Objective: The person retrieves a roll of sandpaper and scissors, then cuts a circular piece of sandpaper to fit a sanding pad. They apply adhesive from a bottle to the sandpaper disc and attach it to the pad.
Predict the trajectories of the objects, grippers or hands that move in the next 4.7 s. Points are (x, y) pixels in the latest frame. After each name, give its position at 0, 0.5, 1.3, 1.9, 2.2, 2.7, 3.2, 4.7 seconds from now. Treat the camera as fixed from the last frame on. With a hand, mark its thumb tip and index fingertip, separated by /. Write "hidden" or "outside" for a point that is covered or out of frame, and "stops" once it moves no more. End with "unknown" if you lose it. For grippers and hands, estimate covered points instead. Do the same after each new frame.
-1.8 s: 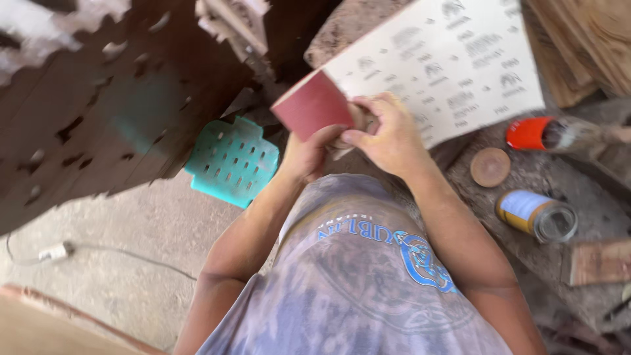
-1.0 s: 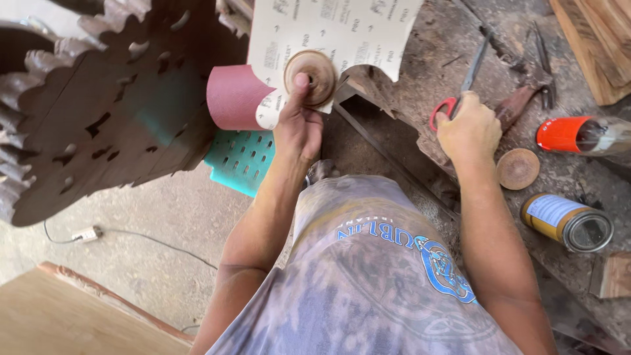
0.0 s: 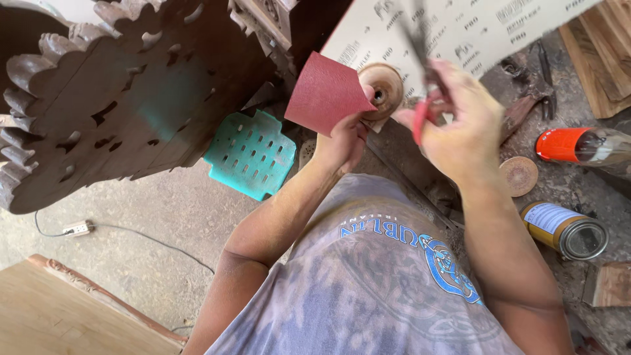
red sandpaper sheet with white printed backing: (404, 44) (431, 46) (406, 34) (395, 21) (401, 22) (404, 26) (408, 26) (432, 33)
round tan sanding pad: (379, 91) (380, 100) (377, 84) (371, 65) (377, 69) (376, 72) (379, 75) (379, 82)
red-handled scissors: (430, 81) (395, 80) (425, 78) (408, 129) (402, 119) (399, 119) (401, 119) (406, 119)
left hand: (366, 97)/(364, 83) (346, 89)/(368, 84) (364, 95)/(360, 82) (357, 75)/(373, 64) (361, 81)/(388, 81) (364, 81)/(386, 76) (369, 86)/(385, 76) (369, 88)/(380, 83)
right hand: (400, 115)/(430, 67) (381, 111)/(400, 64) (408, 114)/(424, 74) (404, 156)/(395, 124) (392, 143)/(383, 118) (387, 143)/(384, 112) (385, 142)/(390, 106) (400, 146)/(385, 122)

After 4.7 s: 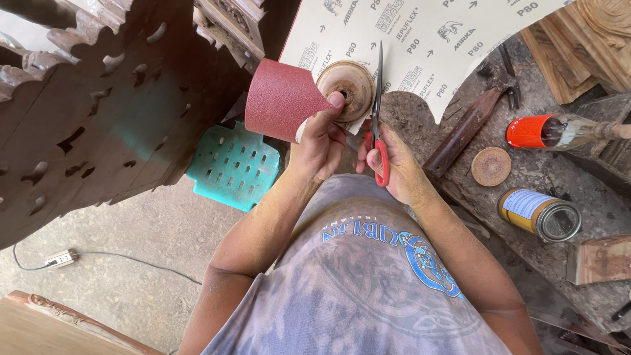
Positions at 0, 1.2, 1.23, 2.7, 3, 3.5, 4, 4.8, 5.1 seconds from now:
red sandpaper sheet with white printed backing: (389, 39) (404, 51) (404, 51) (414, 61) (415, 64) (414, 69) (402, 62) (410, 85) (411, 82)
round tan sanding pad: (345, 91) (347, 99) (347, 99) (346, 102) (347, 104) (349, 107) (341, 88) (346, 115) (345, 117)
red-handled scissors: (377, 123) (376, 126) (376, 126) (374, 127) (374, 127) (374, 128) (368, 131) (365, 136) (365, 137)
left hand: (336, 98)/(347, 91) (334, 105)/(335, 96) (334, 105)/(335, 97) (332, 111)/(332, 100) (332, 116)/(333, 100) (333, 115)/(332, 99) (326, 114)/(330, 97) (326, 119)/(331, 108) (328, 121)/(330, 106)
right hand: (373, 150)/(359, 128) (372, 157)/(358, 129) (373, 157)/(359, 129) (375, 154)/(361, 131) (378, 153)/(362, 132) (382, 153)/(362, 137) (394, 155)/(354, 144) (371, 155)/(349, 144) (367, 158)/(347, 145)

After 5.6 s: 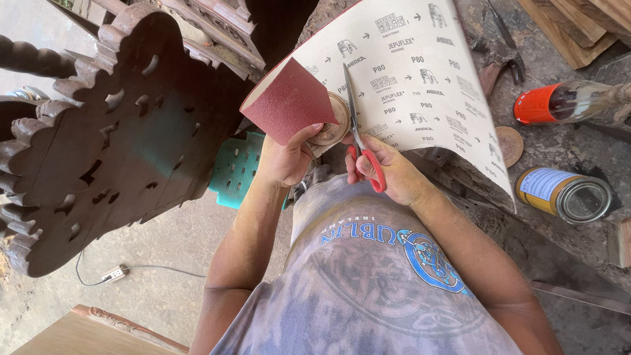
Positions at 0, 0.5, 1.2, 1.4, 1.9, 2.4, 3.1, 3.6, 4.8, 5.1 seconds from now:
red sandpaper sheet with white printed backing: (389, 79) (387, 81) (398, 90) (397, 92) (396, 96) (396, 100) (403, 109) (404, 111) (400, 116) (400, 118)
round tan sanding pad: (333, 122) (328, 143) (331, 135) (330, 136) (330, 140) (328, 143) (330, 147) (338, 142) stops
red-handled scissors: (356, 136) (359, 138) (356, 140) (356, 141) (357, 141) (357, 141) (363, 142) (362, 146) (357, 152) (357, 152)
left hand: (316, 123)/(318, 106) (315, 122)/(321, 108) (318, 128)/(323, 112) (318, 128)/(321, 109) (319, 128)/(322, 110) (317, 132)/(319, 113) (321, 136)/(325, 127) (312, 133)/(321, 123) (303, 137)/(312, 118) (306, 136)/(316, 116)
right hand: (359, 157)/(341, 146) (372, 150)/(346, 147) (366, 160)/(343, 149) (365, 162)/(342, 150) (365, 162)/(343, 151) (365, 161)/(352, 163) (369, 166)/(352, 159) (368, 170)/(352, 158) (361, 174)/(348, 161) (362, 173)/(351, 164)

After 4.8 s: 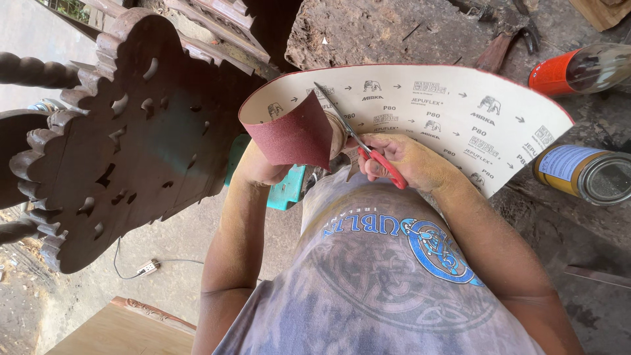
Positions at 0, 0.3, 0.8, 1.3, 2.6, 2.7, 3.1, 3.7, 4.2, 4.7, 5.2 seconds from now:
red sandpaper sheet with white printed backing: (399, 102) (398, 104) (403, 102) (398, 102) (394, 107) (394, 105) (394, 105) (394, 105) (394, 106) (393, 108) (387, 84)
red-handled scissors: (359, 142) (358, 142) (362, 137) (362, 139) (361, 140) (361, 139) (364, 138) (367, 138) (369, 140) (374, 141) (418, 98)
left hand: (298, 132)/(307, 111) (301, 130)/(311, 109) (305, 119)/(319, 104) (308, 129)/(317, 115) (305, 127)/(317, 115) (308, 131)/(318, 116) (308, 133)/(320, 117) (308, 122)/(321, 112) (311, 124)/(323, 116) (315, 129)/(325, 118) (313, 95)/(329, 91)
right hand: (364, 165)/(350, 153) (364, 164)/(353, 156) (372, 148)/(353, 148) (372, 156)/(356, 151) (369, 159)/(365, 164) (367, 157)/(370, 168) (369, 155)/(355, 152) (373, 151)/(360, 151) (379, 163)/(358, 142) (383, 161)/(364, 139) (403, 135)/(401, 109)

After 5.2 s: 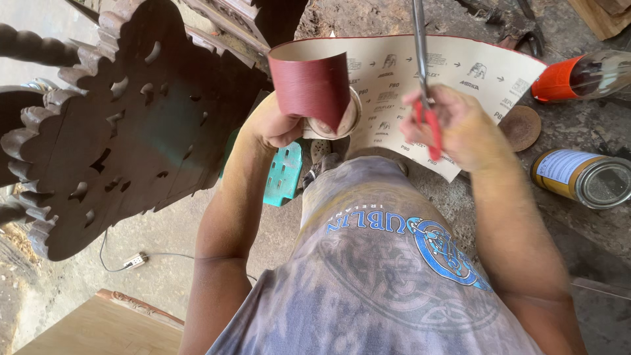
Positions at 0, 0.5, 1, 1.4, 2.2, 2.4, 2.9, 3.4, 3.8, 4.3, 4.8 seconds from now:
red sandpaper sheet with white printed backing: (394, 79) (414, 61) (412, 62) (416, 56) (385, 96) (391, 105) (394, 96) (388, 103) (388, 98) (404, 90) (400, 91)
round tan sanding pad: (337, 118) (338, 97) (357, 45) (362, 29) (348, 37) (367, 53) (385, 53) (368, 44) (375, 55) (382, 52) (385, 45)
red-handled scissors: (425, 94) (399, 48) outside outside (490, 52) (475, 17) (491, 18) (422, 131) (401, 107) (396, 97) (401, 92)
left hand: (319, 87)/(335, 84) (336, 80)/(334, 42) (329, 70)/(312, 45) (354, 63)/(355, 39) (363, 46)/(365, 28) (391, 65)/(395, 49) (390, 50)/(394, 42) (375, 44)/(382, 37) (378, 44)/(381, 38) (385, 35)/(392, 34) (391, 34)/(397, 32)
right hand: (408, 131)/(407, 105) (362, 78)/(378, 43) (392, 52)/(410, 27) (407, 44)/(416, 23) (464, 60)/(491, 27) (450, 42)/(477, 16) (478, 24)/(475, 16) (437, 149)/(410, 144) (401, 121)/(387, 102) (391, 110)/(380, 98) (396, 107)/(385, 96)

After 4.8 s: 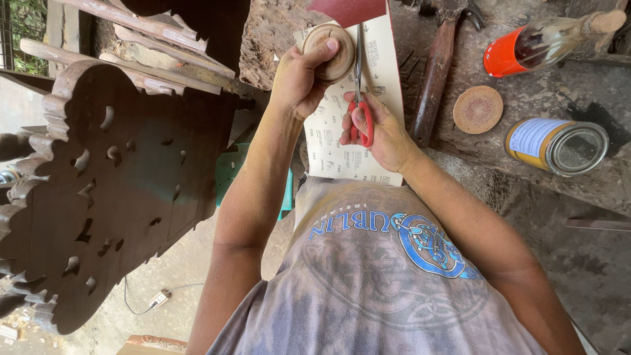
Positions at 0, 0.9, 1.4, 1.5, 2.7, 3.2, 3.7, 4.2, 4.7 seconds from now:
red sandpaper sheet with white printed backing: (355, 94) (347, 101) (346, 106) (346, 106) (350, 118) (354, 122) (367, 138) (338, 131) (315, 118)
round tan sanding pad: (328, 52) (333, 55) (337, 60) (337, 61) (319, 61) (336, 69) (373, 82) (363, 77) (357, 69)
red-handled scissors: (358, 94) (366, 87) (372, 87) (370, 86) (379, 93) (403, 116) (412, 78) (410, 84) (415, 108)
left hand: (330, 41)/(338, 37) (335, 44)/(341, 41) (336, 48)/(345, 42) (337, 49)/(345, 43) (332, 71)/(338, 53) (346, 79)/(351, 64) (384, 101)/(389, 82) (372, 97)/(382, 78) (361, 89)/(375, 79)
right hand: (355, 110)/(344, 100) (365, 105)/(353, 94) (372, 101)/(360, 91) (371, 101)/(359, 91) (375, 111)/(367, 96) (395, 103)/(381, 96) (447, 140)/(417, 93) (394, 117)/(395, 84) (403, 117)/(400, 98)

